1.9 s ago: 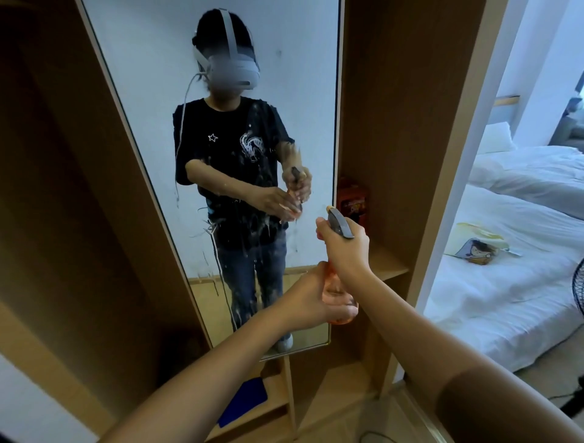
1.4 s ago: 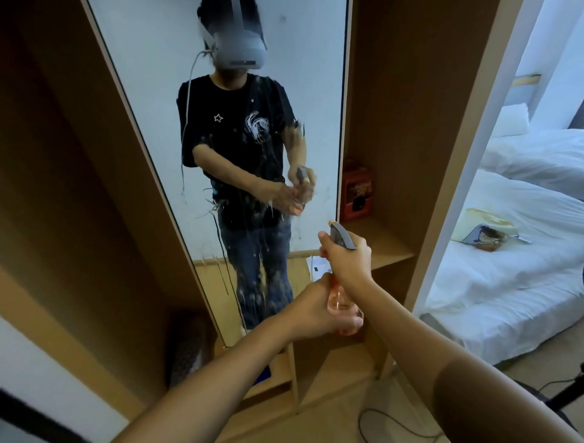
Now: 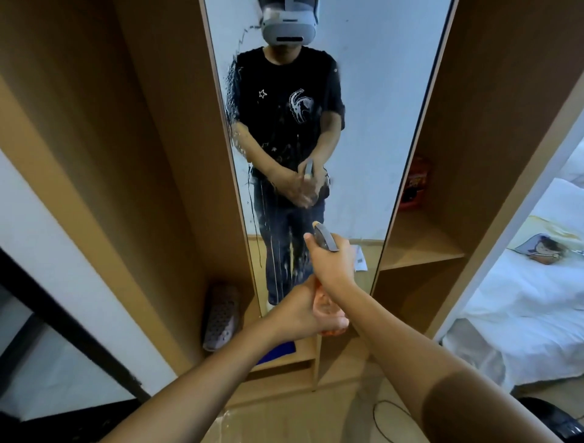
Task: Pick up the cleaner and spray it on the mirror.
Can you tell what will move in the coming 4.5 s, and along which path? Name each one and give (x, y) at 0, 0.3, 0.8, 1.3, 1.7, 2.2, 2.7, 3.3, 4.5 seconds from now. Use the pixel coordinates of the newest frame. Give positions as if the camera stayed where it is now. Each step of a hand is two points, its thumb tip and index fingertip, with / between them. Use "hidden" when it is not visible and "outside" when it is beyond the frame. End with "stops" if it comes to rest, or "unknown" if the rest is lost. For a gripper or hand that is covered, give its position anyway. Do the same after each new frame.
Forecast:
orange spray bottle: (327, 285) (306, 283) (285, 294) (283, 325) (297, 333) (325, 333) (363, 329) (386, 320) (369, 348)
left hand: (352, 319)/(344, 286) (327, 317)/(318, 283) (304, 328)/(298, 298) (299, 357)/(294, 324) (315, 366)/(309, 329) (340, 368)/(337, 331) (377, 366)/(375, 333) (403, 355)/(395, 323) (377, 375)/(373, 347)
right hand: (308, 231)/(309, 245) (284, 235)/(293, 250) (264, 242)/(267, 255) (264, 273)/(266, 282) (282, 279)/(284, 289) (311, 281)/(312, 295) (352, 278)/(350, 287) (375, 274)/(375, 281) (358, 317)/(359, 327)

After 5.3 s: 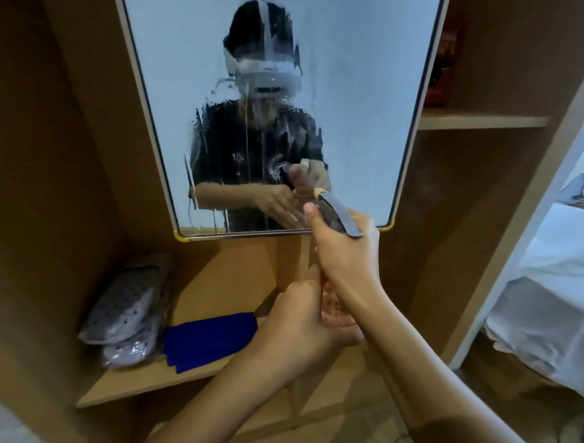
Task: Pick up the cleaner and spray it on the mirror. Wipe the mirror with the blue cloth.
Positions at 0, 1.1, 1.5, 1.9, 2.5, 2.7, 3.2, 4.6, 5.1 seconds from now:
orange spray bottle: (337, 268) (243, 281) (244, 282) (324, 235) (524, 127) (544, 73) (514, 39) (478, 62) (478, 62)
left hand: (361, 320)/(344, 275) (273, 337)/(256, 278) (276, 337)/(259, 276) (322, 305)/(319, 234) (537, 185)/(517, 163) (563, 130)/(536, 109) (538, 88)/(500, 74) (309, 311)/(298, 264) (199, 361)/(193, 332)
right hand: (309, 202)/(309, 223) (198, 204)/(202, 217) (203, 200)/(206, 221) (294, 146)/(282, 160) (507, 32)/(476, 58) (552, 32)/(502, 61) (525, 25)/(508, 27) (329, 281)/(325, 261) (234, 324)/(239, 307)

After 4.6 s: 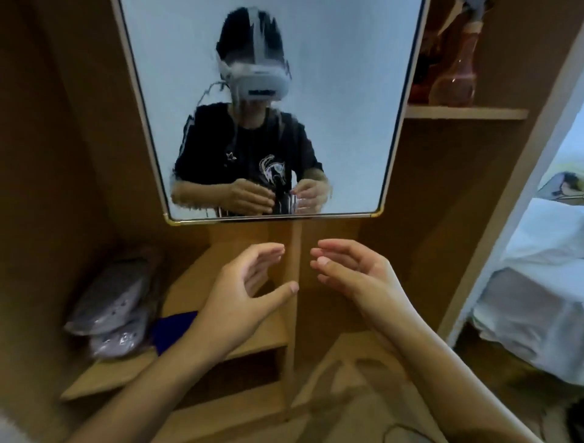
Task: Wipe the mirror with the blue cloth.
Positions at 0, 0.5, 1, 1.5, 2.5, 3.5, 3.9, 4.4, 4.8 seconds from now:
blue cloth: (174, 331) (174, 331) (191, 328) (194, 322) (194, 358) hidden hidden hidden hidden
left hand: (300, 288)/(290, 243) (190, 348)/(183, 321) (179, 336)/(165, 326) (179, 338)/(157, 329) (213, 326)/(208, 295) outside unknown
right hand: (320, 261)/(317, 242) (225, 311)/(231, 296) (225, 321)/(241, 307) (219, 318)/(229, 312) (250, 315)/(245, 297) outside unknown

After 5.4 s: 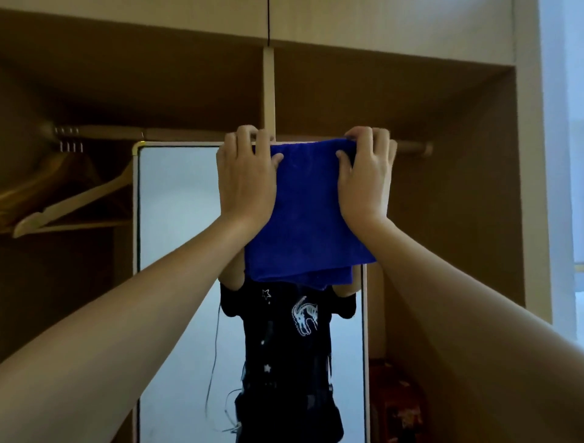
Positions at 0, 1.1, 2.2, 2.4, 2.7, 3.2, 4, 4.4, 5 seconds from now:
blue cloth: (308, 210) (306, 225) (306, 209) (315, 238) (279, 244) (318, 262) (293, 228) (249, 238) (234, 250)
left hand: (277, 150)/(268, 134) (157, 185)/(151, 162) (136, 243)/(121, 215) stops
right hand: (346, 150)/(346, 138) (276, 198)/(297, 162) (276, 185)/(284, 150) (288, 211)/(301, 176) (247, 220)/(256, 183) (291, 236)/(304, 200) (264, 202)/(276, 167) (214, 215)/(225, 176) (198, 227)/(212, 188)

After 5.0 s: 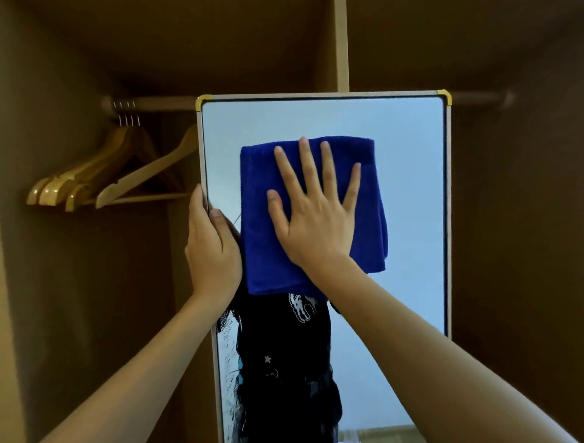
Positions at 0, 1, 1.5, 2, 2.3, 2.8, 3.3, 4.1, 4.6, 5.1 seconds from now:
blue cloth: (312, 215) (267, 182) (265, 230) (265, 186) (265, 240) (274, 174) (334, 182) (398, 218) (395, 330) (400, 318)
left hand: (214, 207)/(198, 183) (198, 204)/(203, 182) (195, 205)/(211, 193) (200, 206)/(208, 191) (210, 211)/(217, 202) (224, 209)/(222, 197) (256, 210)/(207, 195) (223, 237)/(201, 215) (220, 302)/(212, 284) (222, 328)/(212, 306)
right hand: (274, 191)/(287, 147) (225, 162)/(232, 119) (226, 212)/(238, 169) (225, 167)/(235, 124) (227, 225)/(232, 182) (234, 155)/(240, 111) (297, 161)/(303, 118) (367, 194)/(376, 154) (364, 307)/(374, 267) (370, 295)/(381, 256)

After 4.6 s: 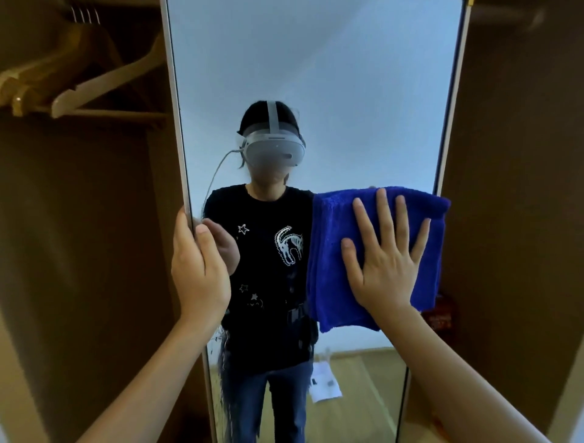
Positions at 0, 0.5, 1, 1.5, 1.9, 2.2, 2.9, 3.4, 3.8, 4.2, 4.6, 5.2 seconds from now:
blue cloth: (376, 258) (383, 246) (329, 226) (290, 265) (254, 276) (257, 278) (255, 308) (326, 297) (370, 297) (337, 298) (255, 295) (294, 316)
left hand: (198, 224)/(191, 209) (202, 250)/(192, 231) (203, 260)/(188, 237) (196, 258)/(187, 234) (188, 253)/(203, 238) (184, 250)/(201, 239) (177, 247)/(200, 242) (198, 267)/(200, 248) (205, 300)/(205, 280) (198, 303)/(198, 280) (184, 303)/(217, 296) (197, 299)/(222, 299)
right hand: (348, 235)/(362, 195) (355, 224)/(371, 184) (296, 203)/(309, 162) (259, 245)/(265, 205) (219, 264)/(227, 221) (220, 262)/(227, 220) (218, 298)/(223, 258) (299, 278)/(308, 242) (344, 277)/(356, 241) (305, 281)/(316, 244) (212, 291)/(225, 247) (255, 310)/(268, 268)

